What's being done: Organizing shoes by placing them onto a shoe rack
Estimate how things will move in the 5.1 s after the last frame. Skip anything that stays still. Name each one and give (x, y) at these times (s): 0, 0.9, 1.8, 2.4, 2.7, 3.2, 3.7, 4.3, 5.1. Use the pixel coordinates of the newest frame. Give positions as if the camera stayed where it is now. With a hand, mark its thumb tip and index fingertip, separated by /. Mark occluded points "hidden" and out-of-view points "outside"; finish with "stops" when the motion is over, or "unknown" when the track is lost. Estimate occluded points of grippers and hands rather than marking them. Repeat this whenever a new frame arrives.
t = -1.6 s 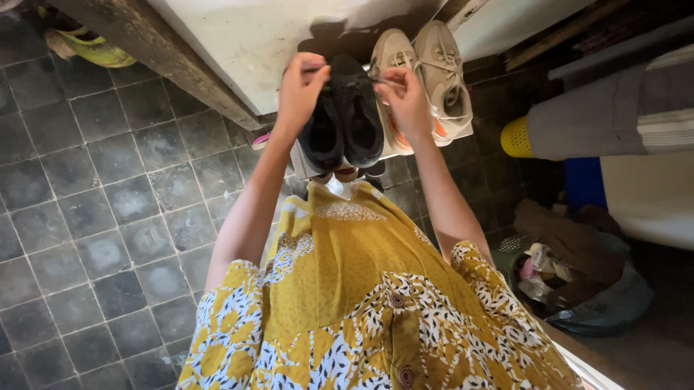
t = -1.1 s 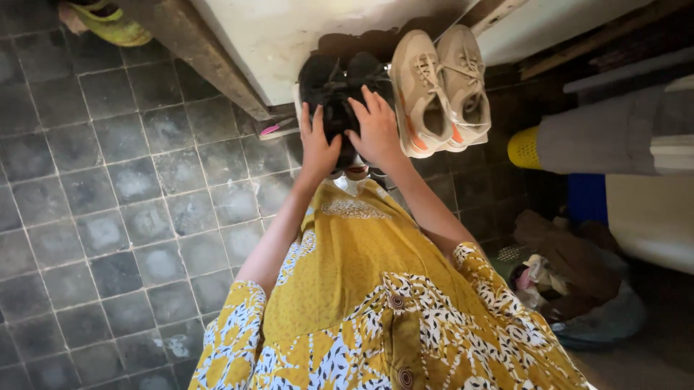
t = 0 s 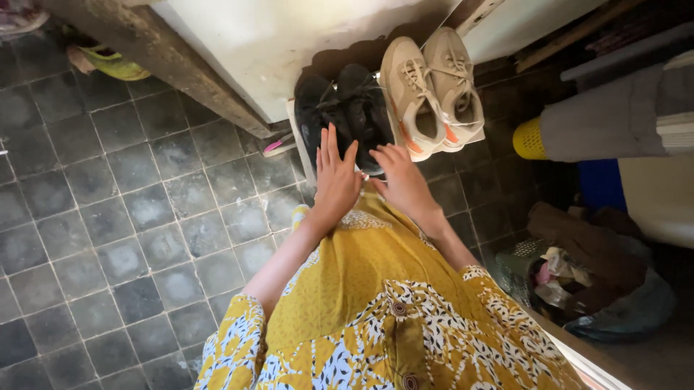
black sneaker: (316, 117) (314, 137) (328, 142) (333, 148) (346, 143) (346, 143) (346, 143) (346, 143) (318, 125)
black sneaker: (365, 115) (358, 125) (367, 132) (368, 132) (374, 128) (374, 128) (374, 128) (374, 128) (358, 114)
beige and orange sneaker: (412, 97) (411, 106) (417, 111) (411, 119) (405, 121) (403, 107) (396, 104) (404, 100) (404, 100)
beige and orange sneaker: (454, 87) (446, 88) (442, 93) (438, 101) (431, 103) (433, 95) (429, 88) (437, 84) (447, 89)
left hand: (360, 170)/(355, 141) (354, 178)/(354, 168) (361, 188)/(354, 167) (386, 176)/(358, 167) (402, 187)/(381, 154) (422, 165)/(416, 152) (426, 160)/(423, 149) (366, 167)/(361, 154) (332, 169)/(331, 158)
right hand: (369, 181)/(372, 153) (417, 147)/(424, 132) (417, 173)/(428, 153) (408, 180)/(420, 158) (436, 176)/(433, 149) (442, 164)/(449, 151) (456, 157)/(459, 141) (464, 155)/(470, 131) (367, 165)/(365, 157)

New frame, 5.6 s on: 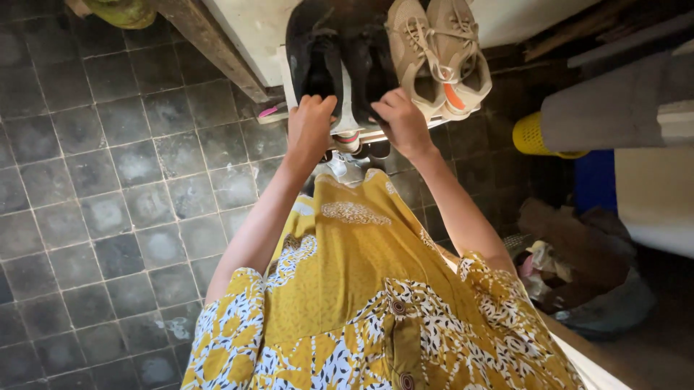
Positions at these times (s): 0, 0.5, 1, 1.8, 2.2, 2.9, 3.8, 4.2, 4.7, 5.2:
black sneaker: (314, 56) (310, 69) (313, 69) (325, 52) (338, 57) (339, 53) (336, 58) (336, 63) (330, 74) (327, 71)
left hand: (332, 119)/(333, 110) (332, 121)/(331, 107) (329, 129)/(330, 102) (338, 122)/(340, 98) (350, 131)/(349, 107) (351, 128)/(350, 102) (349, 127)/(348, 104) (348, 130)/(347, 107) (342, 128)/(334, 115) (339, 129)/(335, 120)
right hand: (375, 120)/(374, 107) (362, 114)/(361, 96) (356, 175)/(360, 152) (374, 103)/(390, 78) (375, 90)/(392, 61) (375, 103)/(393, 74) (378, 131)/(384, 110) (399, 132)/(407, 119) (371, 111)/(387, 100) (367, 130)/(384, 120)

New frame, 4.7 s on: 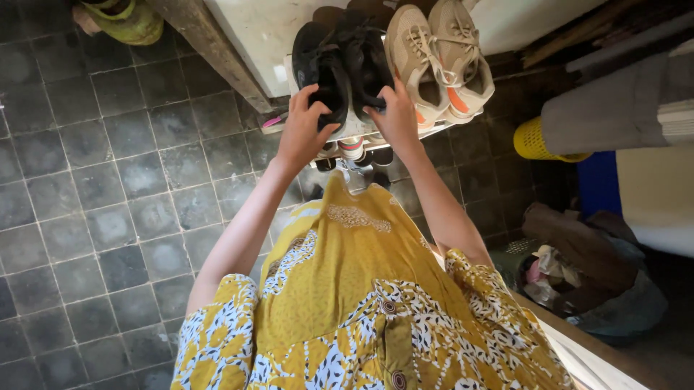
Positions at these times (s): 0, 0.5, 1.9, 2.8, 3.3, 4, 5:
black sneaker: (320, 73) (318, 70) (304, 67) (308, 75) (318, 102) stops
black sneaker: (367, 63) (365, 76) (366, 93) (357, 71) (371, 89) stops
left hand: (335, 128)/(326, 114) (332, 129)/(328, 120) (312, 111)/(286, 79) (311, 115)/(286, 85) (392, 118)/(405, 88) (425, 128)/(427, 122) (446, 137)/(447, 133)
right hand: (365, 111)/(381, 100) (361, 130)/(377, 119) (367, 144)/(382, 133) (366, 126)/(377, 103) (454, 100)/(462, 84) (451, 115)/(465, 111) (475, 118)/(489, 108)

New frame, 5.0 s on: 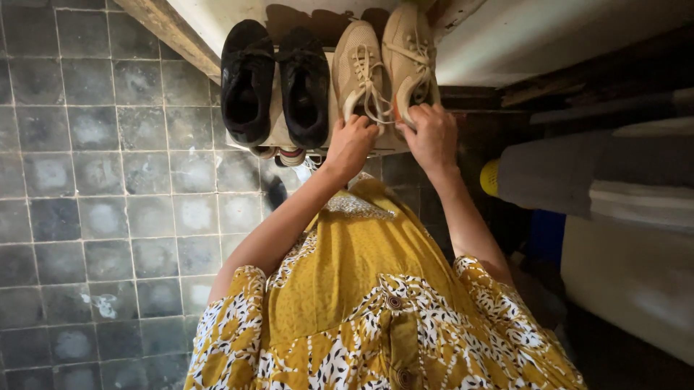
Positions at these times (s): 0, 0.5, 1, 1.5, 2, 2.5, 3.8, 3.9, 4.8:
black sneaker: (247, 82) (247, 82) (247, 82) (247, 82) (234, 70) (236, 78) (255, 91) stops
black sneaker: (304, 88) (304, 88) (304, 88) (304, 88) (294, 80) (294, 84) (303, 79) (303, 79) (305, 68)
beige and orange sneaker: (410, 62) (412, 74) (413, 74) (412, 79) (406, 80) stops
left hand: (372, 140)/(373, 137) (379, 144)/(383, 136) (380, 144)/(385, 136) (307, 119)/(300, 100) (257, 124)/(245, 111) (250, 131)/(250, 124) (339, 149)/(327, 125) (340, 157)/(329, 117) (309, 122)/(319, 103)
right hand: (398, 128)/(411, 120) (398, 137)/(409, 129) (406, 136)/(415, 126) (400, 132)/(416, 107) (296, 150)/(290, 123) (298, 131)/(298, 120) (375, 138)/(380, 116) (367, 149)/(370, 126) (357, 138)/(362, 126)

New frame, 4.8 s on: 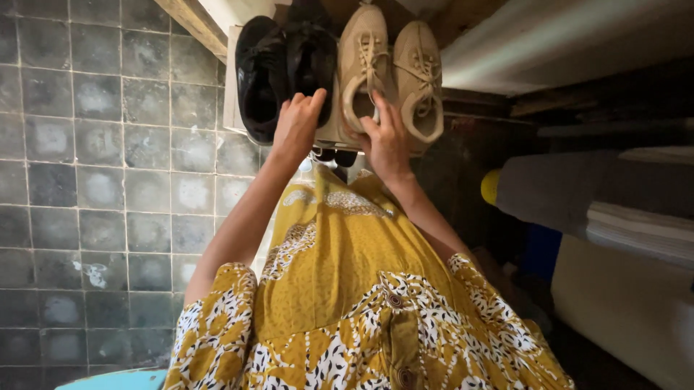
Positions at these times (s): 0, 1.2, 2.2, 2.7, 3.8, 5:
black sneaker: (260, 78) (260, 78) (263, 83) (253, 85) (221, 60) (206, 69)
black sneaker: (310, 60) (308, 67) (308, 77) (303, 76) (273, 99) (258, 66)
beige and orange sneaker: (365, 69) (363, 66) (365, 87) stops
beige and orange sneaker: (419, 82) (409, 70) (405, 94) stops
left hand: (311, 115)/(322, 96) (357, 133)/(361, 115) (280, 129)/(267, 125) (262, 150)/(264, 134) (235, 134)/(236, 114) (276, 144)/(277, 122)
right hand: (358, 134)/(364, 123) (393, 132)/(409, 122) (293, 134)/(299, 110) (302, 131)/(305, 121) (266, 160)/(277, 152) (306, 127)/(325, 111)

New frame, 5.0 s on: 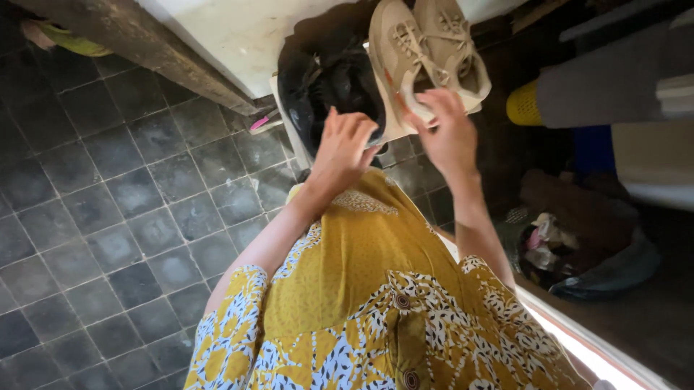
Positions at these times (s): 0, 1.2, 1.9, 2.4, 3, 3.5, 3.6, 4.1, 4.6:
beige and orange sneaker: (403, 63) (388, 57) (434, 63) (443, 66) (461, 47) (452, 44) (451, 43) (429, 38) (430, 38)
beige and orange sneaker: (453, 52) (435, 43) (497, 20) (492, 23) (389, 56) (380, 61) stops
left hand: (377, 149)/(374, 127) (424, 119)/(423, 116) (454, 132)/(460, 124) (474, 119)/(487, 96) (395, 131)/(388, 93) (395, 125)/(383, 88) (403, 126)/(393, 91) (410, 122)/(394, 110) (408, 122)/(393, 106)
right hand: (403, 120)/(417, 97) (440, 110)/(449, 91) (515, 79)/(529, 66) (516, 92)/(532, 70) (400, 113)/(410, 108) (442, 108)/(460, 74) (447, 105)/(466, 75) (434, 96)/(449, 84) (441, 92)/(456, 79)

